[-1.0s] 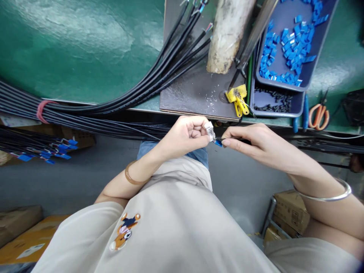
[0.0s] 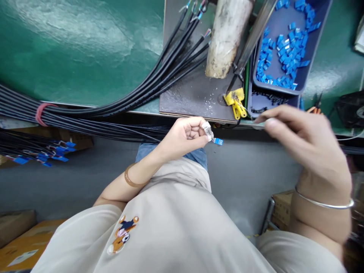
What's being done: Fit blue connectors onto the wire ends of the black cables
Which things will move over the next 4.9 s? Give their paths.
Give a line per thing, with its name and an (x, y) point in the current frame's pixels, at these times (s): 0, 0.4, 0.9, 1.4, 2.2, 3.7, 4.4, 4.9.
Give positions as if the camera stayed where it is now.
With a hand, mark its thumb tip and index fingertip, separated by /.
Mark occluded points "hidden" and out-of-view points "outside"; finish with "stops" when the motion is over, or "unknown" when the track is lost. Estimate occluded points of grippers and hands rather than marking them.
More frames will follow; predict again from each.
black cable: (196, 135) (200, 120) (200, 110) (204, 103) (204, 107) (204, 109) (200, 119) (177, 126)
blue connector: (218, 141) (228, 126) (226, 110) (226, 100) (230, 96) (229, 100) (225, 113) (214, 123)
left hand: (212, 143)/(207, 137) (221, 128)/(214, 123) (221, 113)/(210, 112) (220, 104)/(213, 103) (220, 98)/(217, 103) (220, 103)/(216, 106) (223, 117)/(219, 122) (193, 118)/(194, 119)
right hand: (268, 119)/(261, 118) (317, 102)/(327, 99) (254, 119)/(255, 120) (228, 114)/(228, 114) (227, 109)/(231, 108) (228, 111)/(231, 112) (230, 117)/(233, 117) (275, 115)/(280, 120)

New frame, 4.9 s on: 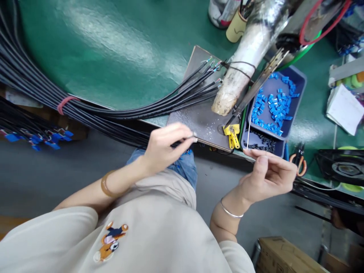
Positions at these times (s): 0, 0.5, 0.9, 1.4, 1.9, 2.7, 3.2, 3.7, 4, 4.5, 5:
blue connector: (211, 147) (201, 153) (201, 153) (201, 153) (201, 153) hidden hidden hidden hidden hidden hidden
black cable: hidden (196, 183) (178, 153) (203, 169) (192, 136) (191, 140) (191, 143) (200, 139) (199, 139) (200, 135) (200, 136)
blue connector: hidden hidden hidden hidden (284, 114) (293, 120) (224, 146) (230, 141) (226, 146) (223, 143) (230, 142)
thin silver solder wire: (249, 135) (273, 122) (275, 113) hidden hidden (278, 99) hidden hidden hidden hidden hidden
left hand: (194, 139)/(195, 140) (196, 191)/(194, 196) (200, 147)/(192, 145) (212, 177)/(206, 183) (210, 135)/(206, 134) (194, 176)/(193, 187) (213, 139)/(205, 141) (223, 144)/(212, 144) (224, 141)/(214, 145) (226, 140)/(212, 141) (226, 139)/(214, 143)
right hand: (261, 154)/(265, 158) (273, 154)/(273, 160) (286, 147)/(295, 144) (285, 117)/(282, 117) (273, 112)/(276, 115) (301, 117)/(303, 121) (222, 152)/(219, 151) (231, 151)/(231, 153) (224, 155)/(227, 156) (223, 151)/(223, 151) (230, 150)/(232, 152)

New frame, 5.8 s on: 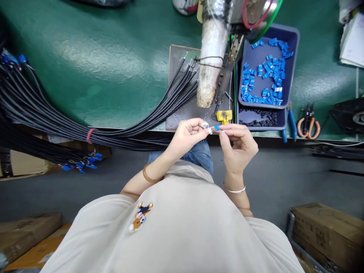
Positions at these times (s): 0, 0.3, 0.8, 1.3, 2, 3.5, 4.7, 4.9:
black cable: (195, 131) (194, 129) (196, 125) (197, 121) (196, 123) (198, 122) (193, 130) (193, 130)
blue connector: (217, 128) (218, 125) (215, 122) (217, 117) (217, 117) (217, 118) (215, 132) (214, 132)
left hand: (215, 132)/(208, 133) (213, 129)/(208, 133) (215, 123)/(209, 127) (216, 119)/(210, 123) (215, 121)/(210, 123) (212, 121)/(210, 123) (212, 131)/(205, 132) (212, 131)/(205, 132)
right hand: (221, 134)/(222, 133) (221, 135)/(222, 134) (218, 133)/(218, 133) (218, 128)/(217, 129) (217, 128)/(217, 131) (216, 126)/(217, 126) (219, 132)/(215, 124) (218, 133)/(213, 124)

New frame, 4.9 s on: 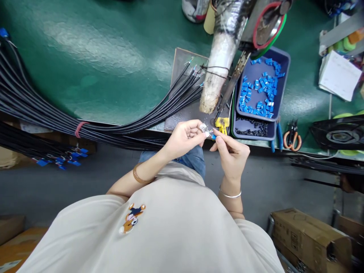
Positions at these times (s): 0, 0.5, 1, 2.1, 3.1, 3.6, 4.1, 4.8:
black cable: (193, 133) (193, 133) (195, 131) (198, 128) (192, 138) (192, 138) (198, 142) (186, 144)
blue connector: (213, 137) (213, 136) (214, 130) (216, 125) (214, 137) (216, 139) (219, 139) (201, 136)
left hand: (212, 136)/(205, 136) (213, 133)/(204, 135) (211, 131)/(205, 134) (213, 125)/(208, 128) (210, 137)/(204, 141) (211, 140)/(204, 140) (209, 141)/(205, 144) (198, 143)/(195, 147)
right hand: (216, 138)/(213, 129) (222, 141)/(221, 133) (214, 137)/(214, 137) (215, 131)/(214, 131) (219, 131)/(221, 135) (231, 134)/(229, 134) (223, 140)/(223, 144) (239, 122)/(236, 119)

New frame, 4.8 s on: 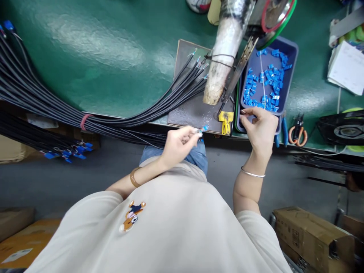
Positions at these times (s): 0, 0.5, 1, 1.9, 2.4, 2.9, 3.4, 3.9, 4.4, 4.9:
black cable: (189, 136) (193, 129) (195, 129) (198, 133) (200, 133) (197, 129) (197, 128) (197, 132) (198, 133) (196, 127)
blue connector: (204, 129) (214, 126) (216, 129) (215, 130) (218, 128) (218, 128) (216, 132) (216, 132) (216, 130) (216, 128)
thin silver solder wire: (263, 80) (247, 101) hidden hidden hidden hidden hidden hidden hidden hidden
left hand: (202, 135)/(198, 140) (208, 129)/(201, 130) (216, 132)/(207, 133) (213, 134)/(207, 136) (212, 134)/(211, 136) (215, 131)/(210, 128) (218, 136)/(207, 131) (216, 138)/(208, 132) (213, 133)/(206, 133) (214, 130)/(207, 128)
right hand: (243, 116)/(241, 113) (254, 119)/(259, 119) (220, 127)/(223, 126) (217, 132)/(216, 129) (215, 131)/(217, 132) (219, 129)/(220, 124) (218, 129)/(219, 127) (218, 129)/(219, 126) (218, 127)/(218, 124) (216, 135)/(214, 132)

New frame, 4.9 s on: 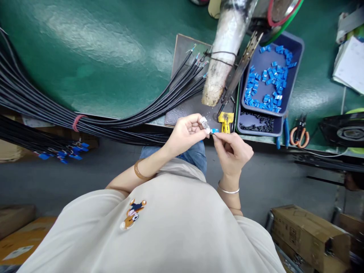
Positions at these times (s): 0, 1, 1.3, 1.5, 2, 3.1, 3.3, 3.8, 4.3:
black cable: (195, 130) (195, 131) (198, 128) (200, 126) (200, 124) (200, 122) (200, 125) (197, 131) (199, 127)
blue connector: (214, 130) (215, 127) (216, 123) (218, 120) (219, 118) (220, 116) (218, 119) (218, 129) (218, 126)
left hand: (212, 133)/(206, 130) (210, 132)/(204, 130) (211, 127)/(206, 127) (212, 126)/(207, 126) (212, 122)/(209, 123) (213, 121)/(210, 123) (212, 124)/(207, 126) (214, 132)/(210, 133) (212, 128)/(210, 129)
right hand: (215, 137)/(213, 135) (235, 136)/(241, 127) (217, 133)/(219, 133) (217, 132)/(219, 134) (219, 129)/(220, 130) (220, 126)/(221, 128) (221, 125)/(222, 126) (222, 127)/(226, 130) (243, 131)/(244, 130)

